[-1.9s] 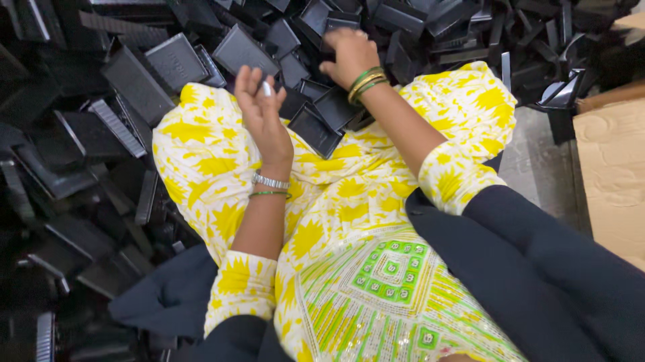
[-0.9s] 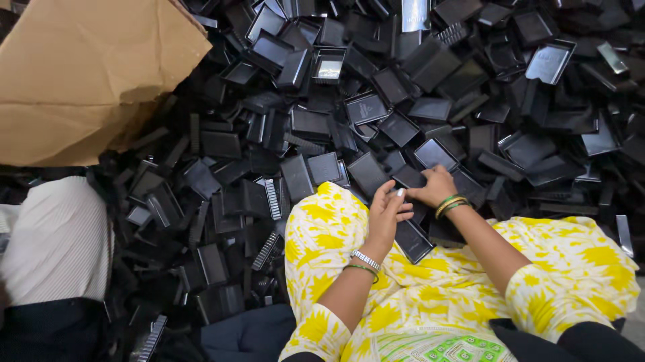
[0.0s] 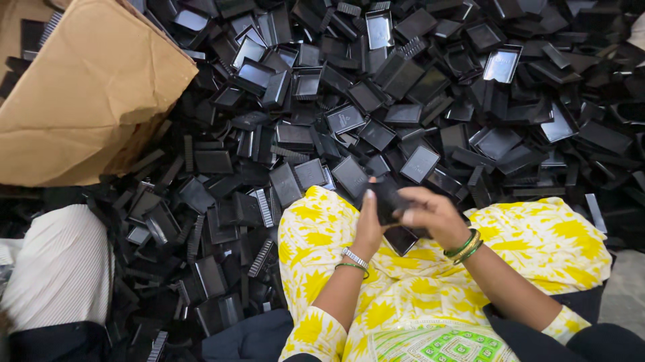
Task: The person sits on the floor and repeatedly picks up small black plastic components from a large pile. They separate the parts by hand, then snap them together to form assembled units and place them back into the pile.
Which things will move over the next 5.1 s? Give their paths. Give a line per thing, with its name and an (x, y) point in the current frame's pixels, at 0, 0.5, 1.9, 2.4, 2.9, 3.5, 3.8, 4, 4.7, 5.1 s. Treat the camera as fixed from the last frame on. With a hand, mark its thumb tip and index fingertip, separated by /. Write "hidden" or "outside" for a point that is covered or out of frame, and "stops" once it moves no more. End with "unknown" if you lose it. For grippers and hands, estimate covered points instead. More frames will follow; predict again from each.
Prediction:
black plastic tray: (400, 238) (400, 238) (400, 238) (400, 238) (396, 188) hidden hidden hidden hidden hidden
black plastic case: (366, 96) (366, 96) (366, 96) (366, 96) (366, 96) (363, 106) (384, 204) (395, 204) (402, 207) (505, 188)
left hand: (367, 195)/(376, 182) (392, 203)/(383, 179) (351, 181)/(358, 170) (350, 189)/(356, 181) (370, 203)/(378, 201) (354, 194)/(367, 190) (366, 195)/(380, 189) (375, 198)/(379, 180) (388, 203)/(386, 186) (378, 201)/(390, 199)
right hand: (408, 218)/(397, 198) (402, 204)/(397, 186) (531, 177)/(552, 166) (407, 223)/(407, 209) (401, 205)/(403, 176) (352, 152)/(367, 123) (399, 227)/(387, 200) (409, 229)/(393, 212) (401, 222)/(403, 194) (535, 207)/(533, 217)

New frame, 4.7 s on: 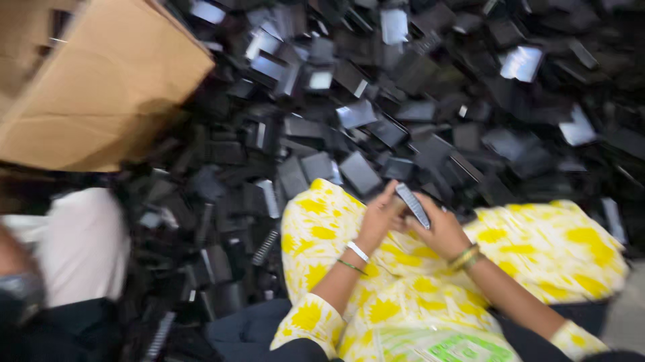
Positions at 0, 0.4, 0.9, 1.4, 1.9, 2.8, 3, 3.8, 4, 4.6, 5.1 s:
black plastic case: (412, 205) (522, 192) hidden hidden hidden hidden hidden hidden hidden hidden hidden
black plastic case: hidden hidden (479, 147) (443, 184) (403, 218) (399, 234) (412, 216) (415, 224) (433, 224) hidden hidden
left hand: (399, 200)/(398, 183) (389, 197)/(401, 196) (386, 197)/(392, 193) (394, 213)/(397, 205) (382, 212)/(389, 210) (389, 203)/(400, 191) (393, 200)/(402, 183) (399, 208)/(408, 199) (402, 214)/(407, 204) (388, 207)/(394, 201) (392, 210)/(398, 204)
right hand: (410, 220)/(415, 192) (553, 214)/(551, 223) (476, 156)/(482, 145) (442, 196)/(448, 181) (406, 238)/(424, 199) (415, 261)/(399, 220) (430, 235)/(415, 202) (422, 237)/(419, 224) (461, 233)/(460, 236) (517, 160)/(530, 156) (456, 152)/(475, 118)

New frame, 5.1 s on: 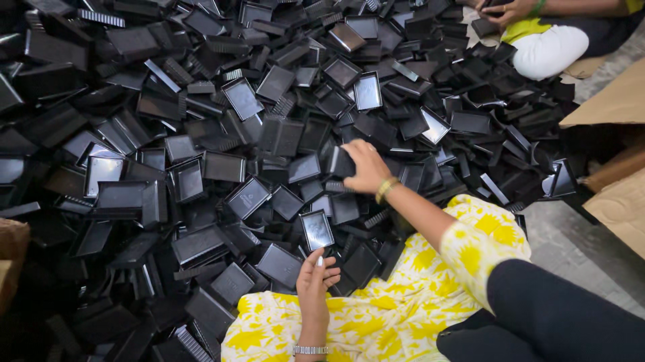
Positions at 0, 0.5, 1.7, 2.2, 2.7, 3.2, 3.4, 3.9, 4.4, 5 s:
black plastic case: (341, 161) (362, 201) (337, 208) (330, 263) (331, 255) (341, 253) (337, 247) (334, 244) (369, 227) hidden
left hand: (320, 262)/(322, 251) (319, 266)/(323, 255) (295, 268)/(295, 251) (301, 261)/(304, 236) (325, 258)/(315, 234) (319, 255)/(321, 241) (315, 251)/(320, 240) (322, 253)/(319, 238) (337, 265)/(322, 239) (309, 261)/(312, 248)
right hand: (347, 179)/(346, 144) (367, 230)/(367, 193) (346, 226)/(347, 198) (348, 274)/(322, 250) (336, 262)/(326, 236) (349, 266)/(340, 241) (351, 262)/(344, 238) (349, 258)/(345, 232) (400, 249)/(399, 235) (364, 185)/(369, 177)

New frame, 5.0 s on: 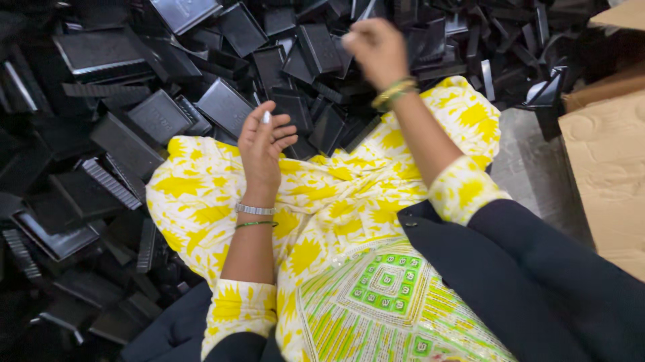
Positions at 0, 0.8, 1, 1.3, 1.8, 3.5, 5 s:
black plastic case: hidden hidden outside outside (272, 65) (376, 74) hidden
left hand: (267, 117)/(272, 104) (299, 131)/(298, 117) (303, 134)/(303, 120) (302, 124)/(304, 112) (275, 103)/(288, 95) (276, 107)/(285, 96) (278, 91)/(269, 77)
right hand: (352, 36)/(361, 26) (241, 55)/(251, 24) (191, 17)/outside outside (287, 88)/(273, 47) (395, 92)/(404, 94) (262, 58)/(268, 62)

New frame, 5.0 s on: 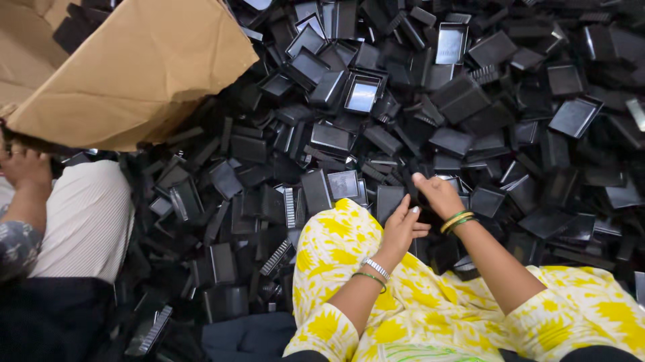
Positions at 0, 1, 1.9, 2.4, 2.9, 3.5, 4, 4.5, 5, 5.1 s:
black plastic case: (413, 186) (420, 215) (427, 218) (443, 245) hidden hidden hidden hidden hidden hidden
black plastic case: hidden hidden hidden hidden hidden (445, 179) (404, 173) (439, 219) (455, 237) (439, 242)
left hand: (415, 209)/(410, 197) (413, 209)/(409, 193) (424, 226)/(415, 196) (420, 230)/(426, 226) (406, 216)/(409, 210) (421, 228)/(422, 222) (411, 213)/(413, 206) (436, 231)/(426, 197) (414, 213)/(415, 201) (419, 217)/(439, 222)
right hand: (415, 184)/(416, 188) (445, 222)/(449, 215) (431, 238)/(434, 213) (462, 258)/(457, 250) outside (444, 184)/(441, 175) (423, 180)/(422, 169) (440, 220)/(451, 211) (470, 222)/(474, 220) (450, 224)/(454, 221)

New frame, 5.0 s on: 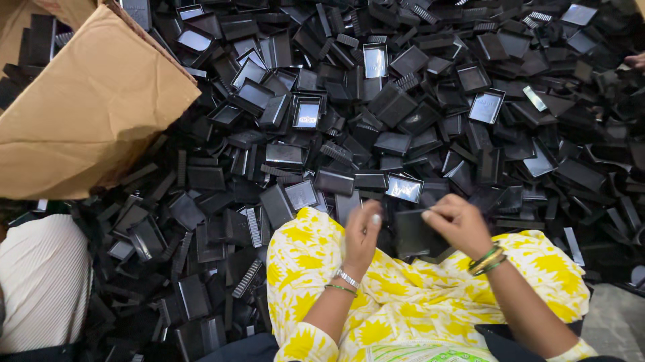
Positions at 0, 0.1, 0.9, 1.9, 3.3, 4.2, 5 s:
black plastic case: (415, 232) (402, 240) (399, 227) (394, 233) hidden hidden hidden
left hand: (375, 217)/(375, 206) (380, 220)/(400, 222) (379, 221)/(382, 204) (386, 226)/(385, 212) (359, 219)/(360, 211) (286, 147)/(282, 144) (275, 98)/(249, 71)
right hand: (425, 216)/(428, 214) (408, 221)/(411, 218) (410, 234)/(406, 219) (393, 246)/(392, 221) (407, 229)/(410, 225) (460, 240)/(477, 211) (459, 247)/(473, 219)

